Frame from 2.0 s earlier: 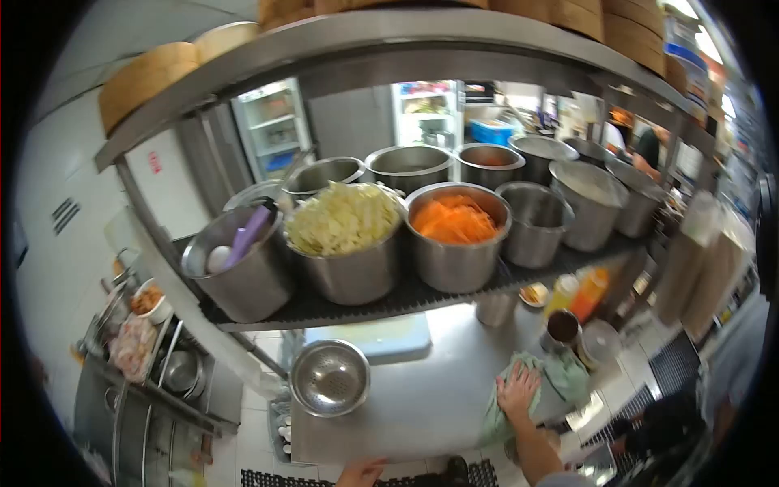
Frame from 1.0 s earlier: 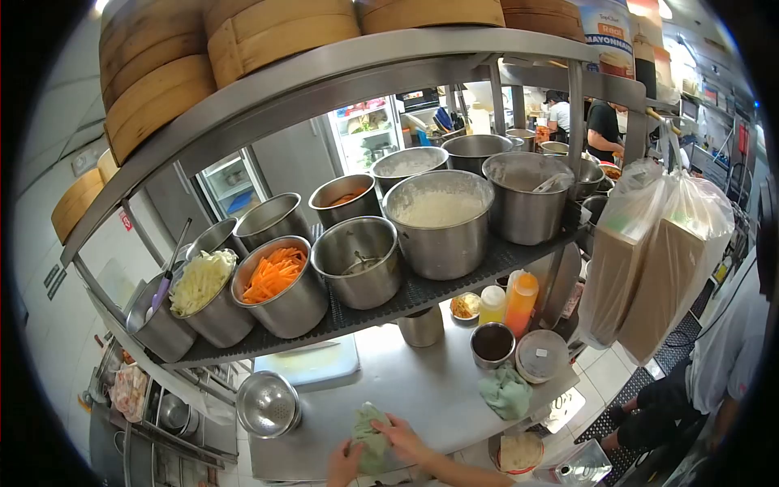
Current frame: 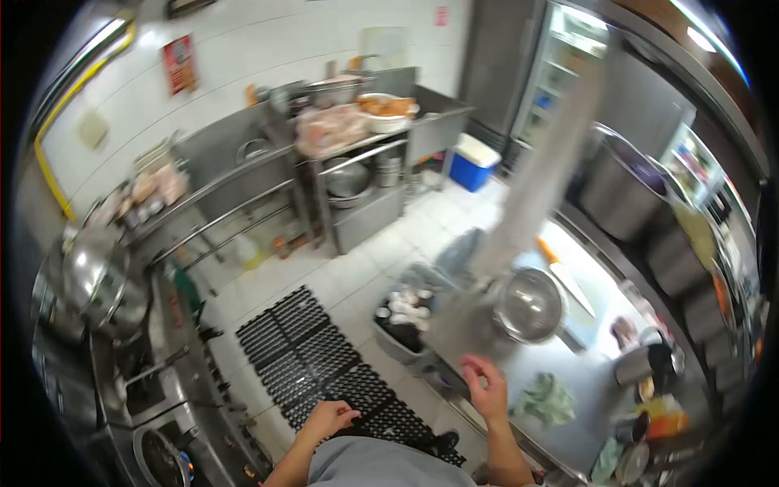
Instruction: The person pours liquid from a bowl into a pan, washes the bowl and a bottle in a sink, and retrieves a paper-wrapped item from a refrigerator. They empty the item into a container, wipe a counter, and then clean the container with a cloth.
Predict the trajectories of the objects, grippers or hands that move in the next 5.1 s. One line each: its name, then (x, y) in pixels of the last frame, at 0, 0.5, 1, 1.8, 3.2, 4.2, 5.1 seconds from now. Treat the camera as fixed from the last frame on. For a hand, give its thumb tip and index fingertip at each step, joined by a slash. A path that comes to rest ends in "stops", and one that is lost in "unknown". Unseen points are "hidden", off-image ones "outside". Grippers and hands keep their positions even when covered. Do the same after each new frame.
left hand: (358, 414)/(352, 414) (260, 310)/(261, 308) (257, 252)/(257, 252) (391, 168)/(394, 171) (531, 137)/(529, 138) (623, 197)/(622, 195) (648, 243)/(643, 241)
right hand: (465, 375)/(465, 362) (352, 363)/(359, 370) (344, 287)/(349, 296) (399, 212)/(398, 224) (549, 209)/(551, 216) (664, 223)/(665, 226) (695, 207)/(697, 210)

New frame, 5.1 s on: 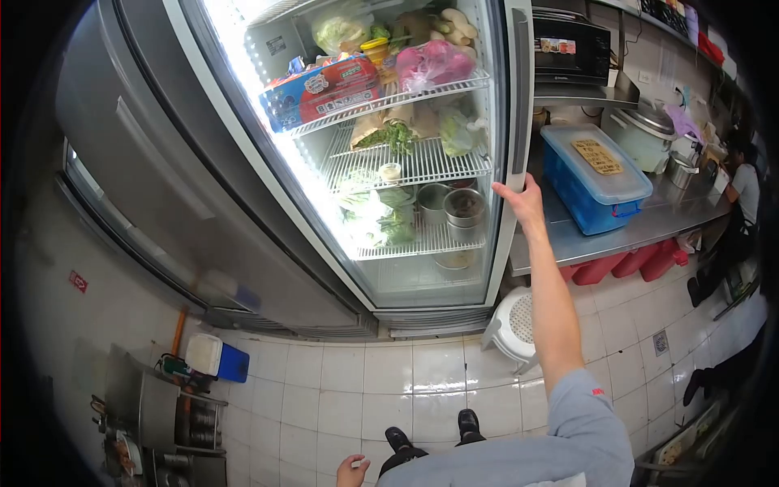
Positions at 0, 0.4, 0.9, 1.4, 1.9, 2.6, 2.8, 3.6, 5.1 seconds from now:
glass refrigerator door: (383, 158) (348, 158) (207, 255) (223, 282) (228, 282) (237, 281) (235, 279) (229, 291) (233, 282)
clear plastic bag of green vegetables: (459, 130) (459, 130) (459, 130) (447, 126) (429, 137) (432, 136) (432, 134) (426, 137) (426, 137)
leafy greens in brown paper: (397, 125) (397, 125) (397, 125) (397, 125) (397, 125) (397, 125) (397, 125) (397, 125) (456, 120)
left hand: (368, 463)/(360, 456) (413, 449)/(403, 440) (335, 432)/(318, 425) (285, 409)/(277, 411) (280, 407)/(273, 407) (287, 413)/(277, 411) (286, 414)/(277, 414) stops
right hand: (495, 187)/(512, 175) (516, 308)/(517, 295) (456, 183)/(463, 158) (448, 142)/(456, 127) (437, 148)/(442, 139) (440, 153)/(441, 140) (440, 154)/(441, 139) (440, 152)/(444, 138) (467, 110)/(446, 111)

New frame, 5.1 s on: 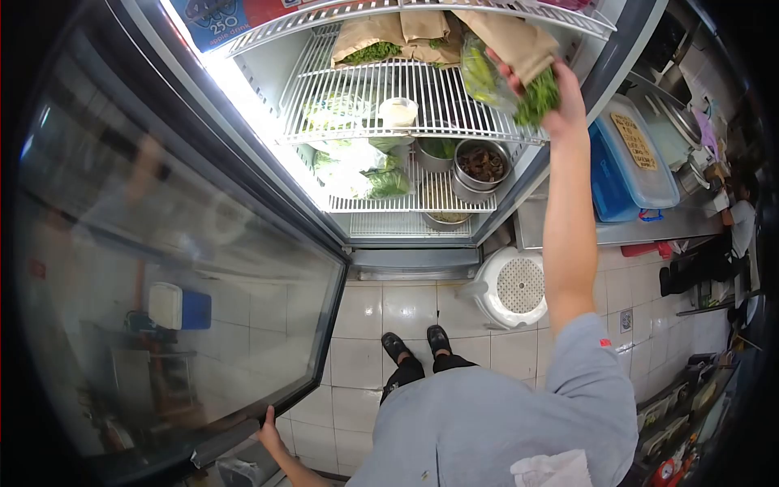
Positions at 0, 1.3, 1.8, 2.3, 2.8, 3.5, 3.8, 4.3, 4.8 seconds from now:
glass refrigerator door: (177, 256) (168, 269) (156, 253) (148, 251) (142, 298) outside outside outside hidden
tied brown paper roll of herbs: (425, 33) (416, 34) (425, 36) (418, 39) (356, 275) outside outside outside (246, 457)
left hand: (270, 409)/(260, 407) (272, 409)/(259, 406) (265, 405)/(251, 402) (267, 406)/(252, 404) (266, 405)/(255, 403) outside outside outside unknown
right hand: (545, 52)/(509, 42) (406, 12)/(424, 1) (440, 18)/(426, 19) (429, 19)/(420, 21) (401, 302)/(369, 242) outside outside outside (251, 475)/(239, 460)

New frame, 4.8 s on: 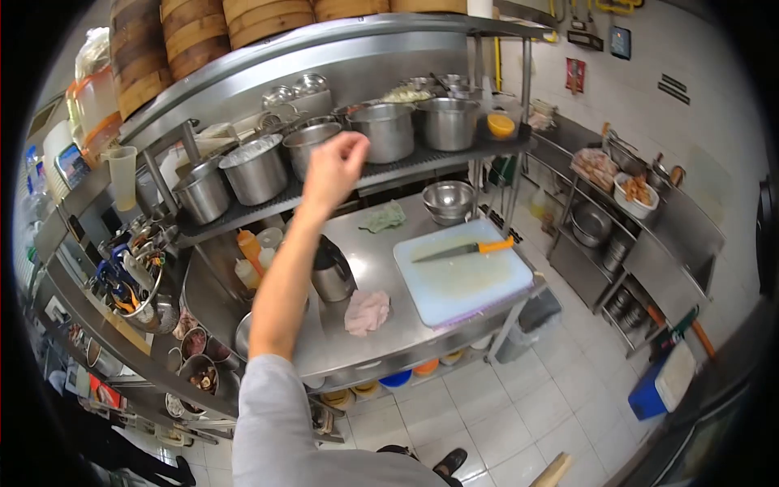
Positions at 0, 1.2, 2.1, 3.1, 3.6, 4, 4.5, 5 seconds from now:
tied brown paper roll of herbs: (551, 472) (461, 281) stops
stainless steel container: hidden (312, 109) (389, 137) (634, 266) (688, 207) (686, 211) (601, 285) (509, 396)
left hand: (352, 128)/(350, 125) (313, 95)/(306, 99) (379, 174)/(383, 164) (592, 287)/(593, 281) (579, 297)/(579, 294) (600, 275)/(595, 273) (600, 292)/(593, 291) (506, 434)/(490, 406)
right hand: (540, 475)/(559, 467) (468, 293)/(469, 267) (459, 228)/(461, 192) (647, 274)/(644, 277) (695, 214)/(684, 212) (690, 219)/(683, 218) (614, 279)/(610, 279) (413, 301)/(397, 299)

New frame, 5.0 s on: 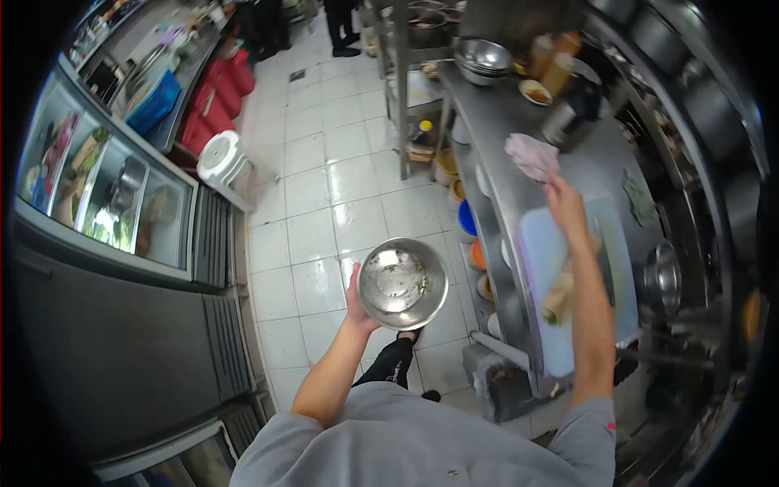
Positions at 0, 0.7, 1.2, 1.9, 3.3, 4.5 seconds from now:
stainless steel container: (402, 284) (397, 237) (340, 224) (291, 218) (300, 201) (290, 219)
pink cloth: (532, 157) (473, 204) (412, 250) (312, 215) hidden hidden
left hand: (351, 264)/(396, 255) (394, 224)/(385, 200) (336, 212)/(331, 198) (269, 197)/(292, 190) (283, 191)/(302, 169) (277, 199)/(300, 178)
right hand: (548, 190)/(548, 171) (396, 244)/(387, 227) (413, 240)/(409, 231) (320, 223)/(314, 212) (302, 199)/(306, 187) (318, 215)/(318, 199)

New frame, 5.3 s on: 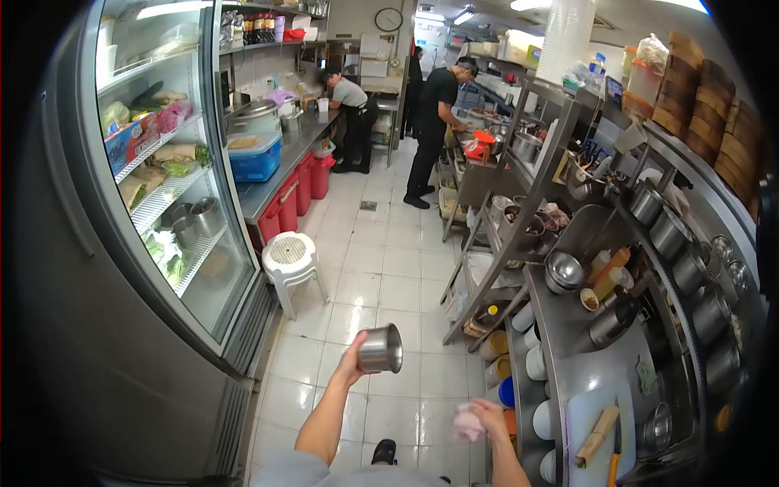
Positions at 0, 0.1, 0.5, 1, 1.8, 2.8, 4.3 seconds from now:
stainless steel container: (380, 349) (392, 368) (442, 400) (449, 408) (442, 412) (341, 432) (486, 343)
pink cloth: (469, 422) (455, 394) hidden hidden hidden (457, 443) hidden
left hand: (368, 336)/(377, 333) (387, 352)/(391, 345) (443, 380)/(453, 377) (459, 400)/(459, 374) (452, 407)/(453, 380) (334, 417)/(340, 425) (488, 334)/(470, 325)
right hand: (471, 409)/(470, 404) (468, 400)/(466, 394) (444, 406)/(437, 398) (451, 397)/(444, 386) (443, 397)/(431, 395) (456, 436)/(460, 431) (469, 352)/(463, 344)

